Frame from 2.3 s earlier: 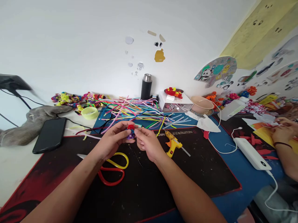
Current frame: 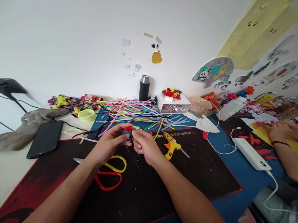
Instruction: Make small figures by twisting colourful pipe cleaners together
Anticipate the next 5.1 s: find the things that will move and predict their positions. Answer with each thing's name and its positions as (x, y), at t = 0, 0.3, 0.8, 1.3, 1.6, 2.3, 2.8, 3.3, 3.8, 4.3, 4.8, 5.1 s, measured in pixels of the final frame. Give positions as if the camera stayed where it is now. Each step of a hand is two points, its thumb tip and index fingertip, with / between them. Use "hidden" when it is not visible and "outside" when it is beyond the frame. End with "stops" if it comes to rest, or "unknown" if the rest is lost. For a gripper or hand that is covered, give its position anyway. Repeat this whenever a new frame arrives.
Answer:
left hand: (131, 134)/(132, 127) (132, 135)/(131, 128) (128, 132)/(132, 126) (129, 131)/(132, 128) (131, 132)/(132, 129) (131, 133)/(133, 128) (129, 132)/(132, 128) (129, 131)/(133, 128) (129, 133)/(132, 129) (129, 132)/(132, 128) (130, 132)/(129, 131) (127, 130)/(130, 128)

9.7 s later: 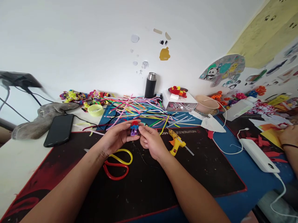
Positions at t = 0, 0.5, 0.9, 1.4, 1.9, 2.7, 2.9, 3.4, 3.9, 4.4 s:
right hand: (138, 126)/(140, 132) (141, 124)/(141, 131) (141, 124)/(143, 133) (140, 125)/(141, 131) (141, 124)/(142, 132) (144, 122)/(140, 126) (142, 123)/(140, 128) (138, 126)/(137, 127) stops

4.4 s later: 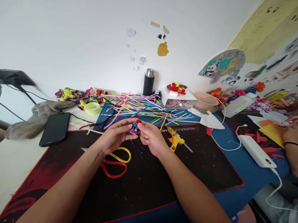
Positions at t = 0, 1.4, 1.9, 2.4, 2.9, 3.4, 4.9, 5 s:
left hand: (133, 126)/(137, 120) (130, 124)/(133, 117) stops

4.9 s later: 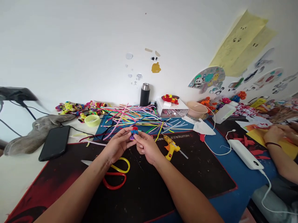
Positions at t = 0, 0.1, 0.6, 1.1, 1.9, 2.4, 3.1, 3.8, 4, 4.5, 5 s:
small red, blue and purple pipe cleaner figure: (134, 133) (134, 133) (135, 134) (135, 135) (133, 136) (133, 138) (126, 132) (127, 133) (127, 133) (126, 132) (129, 133)
left hand: (132, 133)/(132, 128) (132, 133)/(132, 128) (134, 134)/(133, 128) (134, 133)/(135, 129) (133, 135)/(134, 128) (133, 134)/(135, 130) (123, 128)/(126, 124) (125, 129)/(127, 125) (126, 130)/(128, 125) (124, 129)/(125, 124) (125, 128)/(128, 125)
right hand: (134, 134)/(135, 137) (135, 132)/(136, 137) (138, 130)/(139, 137) (137, 131)/(139, 138) (135, 132)/(138, 140) (135, 132)/(138, 140) (133, 135)/(129, 140) (131, 138)/(129, 142) (131, 138)/(130, 142) (131, 137)/(131, 139) (131, 138)/(131, 140)

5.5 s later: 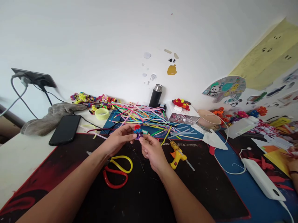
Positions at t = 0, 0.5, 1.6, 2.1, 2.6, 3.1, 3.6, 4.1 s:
small red, blue and purple pipe cleaner figure: (138, 132) (137, 132) (136, 132) (136, 133) (136, 133) (136, 133) (135, 133) (132, 139)
left hand: (138, 135)/(139, 127) (138, 135)/(140, 127) (138, 132)/(139, 127) (139, 132)/(141, 128) (139, 132)/(141, 125) (139, 132)/(141, 125) (138, 131)/(139, 127) (137, 137)/(135, 137)
right hand: (139, 137)/(139, 139) (137, 138)/(137, 138) (138, 137)/(138, 139) (138, 138)/(137, 139) (138, 138)/(138, 139) (138, 138)/(138, 139) (138, 137)/(138, 140) (146, 132)/(142, 135)

